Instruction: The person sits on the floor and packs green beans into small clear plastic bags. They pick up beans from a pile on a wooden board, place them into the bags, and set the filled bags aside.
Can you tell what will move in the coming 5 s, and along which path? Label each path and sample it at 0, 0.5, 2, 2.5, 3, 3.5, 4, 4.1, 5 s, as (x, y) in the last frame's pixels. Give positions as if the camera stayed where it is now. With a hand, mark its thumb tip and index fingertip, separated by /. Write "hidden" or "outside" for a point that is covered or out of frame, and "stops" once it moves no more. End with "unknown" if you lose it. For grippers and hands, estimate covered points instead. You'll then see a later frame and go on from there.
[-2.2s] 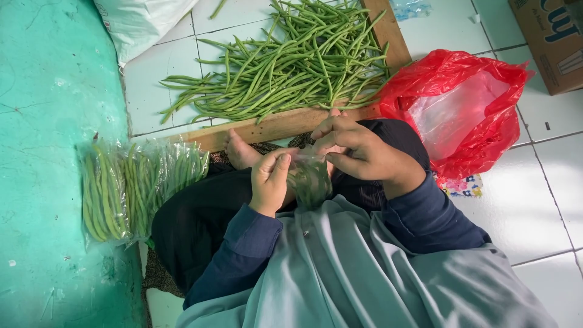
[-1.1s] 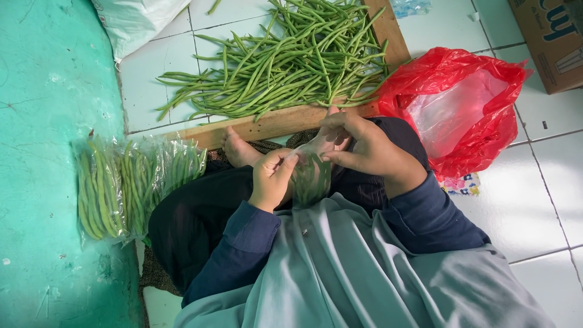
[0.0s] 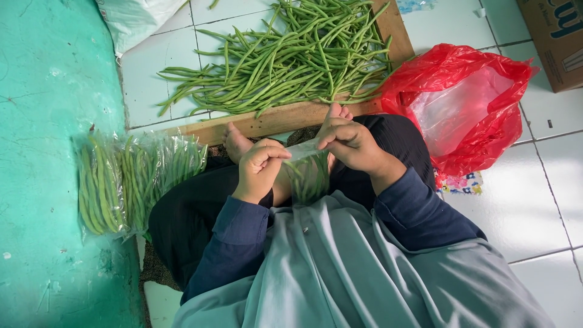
clear plastic bag packed with green beans: (307, 173) (306, 176) (278, 146) (259, 114) (148, 126) (154, 179) (160, 181) stops
left hand: (283, 152)/(292, 154) (286, 154)/(291, 150) (262, 147)/(265, 141) (199, 159)/(188, 145) (132, 184)/(113, 176) (135, 218)/(131, 211) (142, 232)/(115, 238) (133, 234)/(140, 249) (153, 217)/(153, 219)
right hand: (318, 143)/(313, 144) (315, 145)/(315, 147) (276, 157)/(272, 139) (259, 103)/(260, 98) (125, 86)/(120, 90) (142, 141)/(142, 139) (141, 142)/(145, 130) (135, 133)/(144, 126) (157, 142)/(157, 129)

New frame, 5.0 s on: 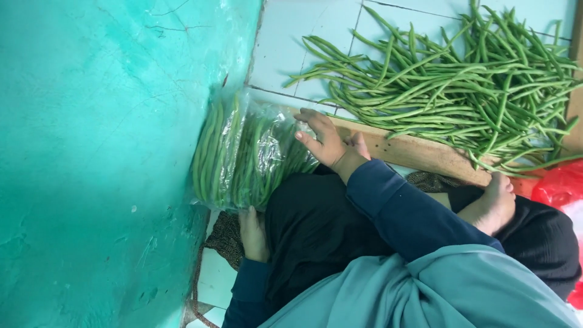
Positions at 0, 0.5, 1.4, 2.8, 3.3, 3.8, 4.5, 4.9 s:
clear plastic bag packed with green beans: (260, 160) (247, 154) stops
small clear plastic bag: hidden hidden outside outside (438, 143) (426, 127) (430, 136) (435, 147)
left hand: (252, 202)/(243, 196) (369, 242)/(367, 212) (557, 274)/(576, 264) (512, 219)/(508, 186) (406, 139)/(412, 134) (398, 132)/(404, 126) (379, 124)/(349, 115) (454, 177)/(445, 170)
right hand: (295, 133)/(296, 116) (373, 206)/(367, 201) (573, 260)/(580, 257) (563, 221)/(554, 222) (503, 143)/(503, 135) (478, 141)/(473, 144) (470, 140)/(472, 148) (436, 154)/(441, 157)

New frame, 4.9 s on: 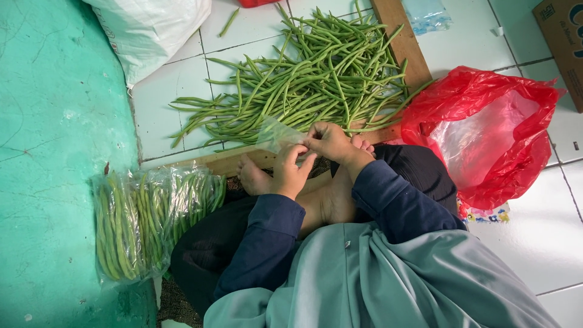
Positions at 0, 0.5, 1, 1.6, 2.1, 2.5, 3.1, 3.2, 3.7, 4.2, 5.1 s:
small clear plastic bag: (283, 138) (283, 133) (282, 140) (291, 134) (298, 81) (297, 97) (302, 105) (303, 103) (313, 101) (307, 98) (306, 102)
green bean: hidden hidden hidden hidden hidden (345, 74) (374, 68) (387, 77) (321, 82) hidden hidden
green bean: hidden hidden hidden hidden hidden hidden hidden hidden hidden (353, 80) (366, 57)
left hand: (315, 153)/(306, 152) (297, 148)/(296, 149) (290, 151)/(290, 149) (279, 143)/(284, 136) (273, 102)/(282, 91) (282, 111)/(294, 96) (290, 113)/(300, 101) (289, 116)/(299, 101) (299, 111)/(311, 94) (294, 116)/(307, 100) (295, 118)/(304, 103)
right hand: (300, 141)/(306, 141) (299, 144)/(297, 145) (302, 142)/(304, 137) (303, 137)/(304, 130) (359, 85)/(364, 77) (358, 75)/(359, 71) (439, 67)/(442, 57) (447, 81)/(452, 72) (335, 98)/(334, 69) (357, 98)/(359, 94) (421, 47)/(419, 46)

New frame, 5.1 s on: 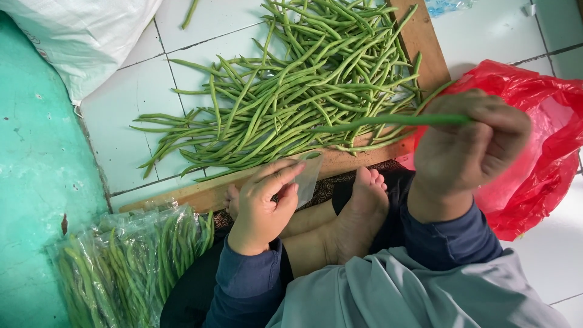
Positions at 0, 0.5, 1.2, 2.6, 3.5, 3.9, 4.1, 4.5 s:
small clear plastic bag: (307, 177) (312, 176) (309, 198) (300, 178) (297, 179) (298, 175) stops
green bean: (392, 119) (427, 195) hidden hidden hidden hidden hidden hidden
green bean with a hooked tip: hidden hidden (324, 97) (317, 114) (411, 178) (407, 171) (373, 161) (313, 156)
left hand: (291, 180)/(302, 165) (295, 182)/(310, 163) (284, 208)/(303, 189) (291, 187)/(302, 172) (287, 183)/(299, 171) (288, 181)/(297, 163) (291, 182)/(303, 164) (289, 179)/(298, 164)
right hand: (481, 122)/(476, 118) (552, 233)/(533, 206) (344, 98)/(340, 90) (329, 112)/(327, 106) (515, 197)/(501, 180) (502, 182)/(495, 167) (427, 161)/(429, 154) (337, 147)/(329, 123)

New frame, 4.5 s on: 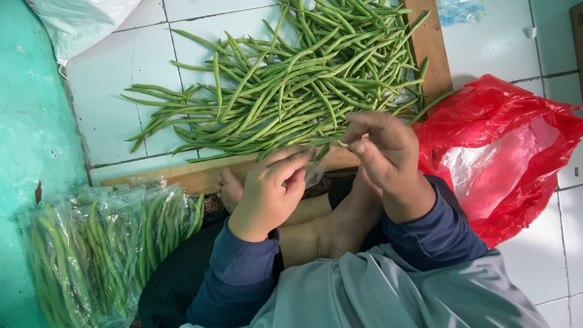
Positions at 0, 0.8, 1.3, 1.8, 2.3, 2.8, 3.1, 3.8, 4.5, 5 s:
green bean: hidden hidden hidden (339, 82) (369, 86) (397, 155) (408, 158) (323, 149) hidden hidden
left hand: (300, 165)/(313, 151) (298, 165)/(312, 146) (301, 167)/(316, 149) (297, 164)/(310, 145) (296, 165)/(310, 146) (297, 162)/(311, 145) (295, 162)/(311, 145) (301, 162)/(313, 147) (299, 170)/(312, 152) (291, 162)/(302, 143)
right hand: (355, 137)/(350, 112) (350, 103)/(357, 94) (354, 96)/(359, 93) (353, 90)/(352, 85) (408, 88)/(414, 80) (464, 170)/(465, 157) (478, 176)/(476, 163) (337, 150)/(339, 123) (377, 94)/(378, 84) (381, 82)/(377, 76)

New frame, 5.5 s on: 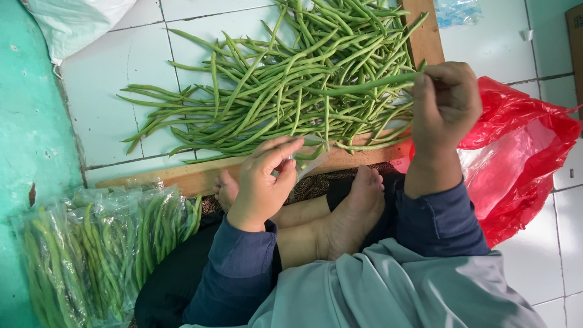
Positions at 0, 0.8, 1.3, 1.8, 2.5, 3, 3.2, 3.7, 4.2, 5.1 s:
small clear plastic bag: (309, 156) (305, 154) (305, 157) (306, 158) (292, 156) (290, 154) (291, 154) (291, 153) (294, 156) (284, 152)
long curved green bean: (369, 86) (419, 142) (379, 159) hidden hidden hidden hidden hidden hidden hidden
green bean: hidden hidden hidden hidden (344, 96) (348, 100) (373, 90) (341, 140) (324, 128) (346, 156)
left hand: (290, 161)/(300, 141) (288, 158)/(298, 139) (288, 158)/(298, 139) (287, 159)/(299, 139) (271, 158)/(279, 137) (270, 155)/(276, 133) (271, 154)/(277, 133) (271, 154)/(277, 132) (273, 156)/(281, 135) (266, 152)/(273, 133)
right hand: (426, 70)/(428, 73) (548, 136)/(519, 152) (470, 131)/(466, 139) (357, 117)/(359, 104) (355, 118)/(355, 117) (366, 105)/(367, 92) (391, 94)/(403, 83) (365, 91)/(365, 85) (319, 134)/(317, 125) (378, 163)/(383, 153)

